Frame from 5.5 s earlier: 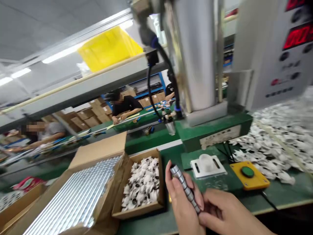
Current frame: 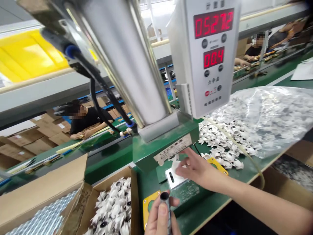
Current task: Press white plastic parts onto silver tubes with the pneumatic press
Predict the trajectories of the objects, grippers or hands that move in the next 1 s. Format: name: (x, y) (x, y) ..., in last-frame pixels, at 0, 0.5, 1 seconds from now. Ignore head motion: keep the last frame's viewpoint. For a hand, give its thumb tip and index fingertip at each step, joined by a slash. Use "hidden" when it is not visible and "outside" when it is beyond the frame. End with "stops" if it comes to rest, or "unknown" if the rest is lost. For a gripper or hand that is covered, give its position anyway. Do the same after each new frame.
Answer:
white plastic part: (177, 164) (206, 154) hidden
right hand: (177, 169)/(177, 155) (205, 155)/(195, 159) (211, 152)/(205, 155)

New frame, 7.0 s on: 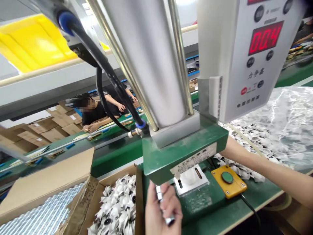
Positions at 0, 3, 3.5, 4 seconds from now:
stack of short silver tubes: (164, 204) (188, 184) (166, 194) (168, 218)
left hand: (157, 180)/(159, 185) (187, 162)/(191, 166) (164, 176)/(164, 175) (158, 191)/(164, 183)

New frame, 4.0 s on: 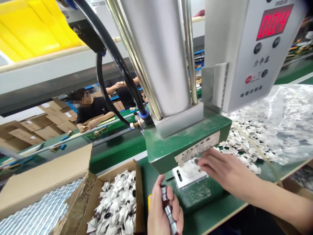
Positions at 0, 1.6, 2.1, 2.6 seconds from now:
stack of short silver tubes: (168, 210) (170, 212) (173, 196) (176, 185)
white plastic part: (195, 162) (186, 161) (190, 158) (203, 162)
white plastic part: hidden (215, 161) (195, 167) (208, 169)
left hand: (158, 184)/(164, 177) (165, 184)/(169, 176) unknown
right hand: (203, 163)/(202, 163) (210, 165)/(199, 151) (182, 163)/(181, 160) (196, 160)/(196, 158)

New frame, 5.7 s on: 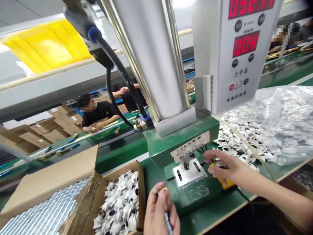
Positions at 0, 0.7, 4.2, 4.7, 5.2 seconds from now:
stack of short silver tubes: (167, 219) outside (177, 220) (180, 224) (175, 225)
white plastic part: (219, 164) (185, 166) hidden hidden hidden
left hand: (162, 187)/(165, 185) (165, 206)/(178, 204) (171, 209)/(172, 203) (166, 212)/(179, 203) (168, 209)/(175, 200)
right hand: (210, 165)/(204, 157) (187, 163)/(192, 170) (199, 168)/(185, 168) unknown

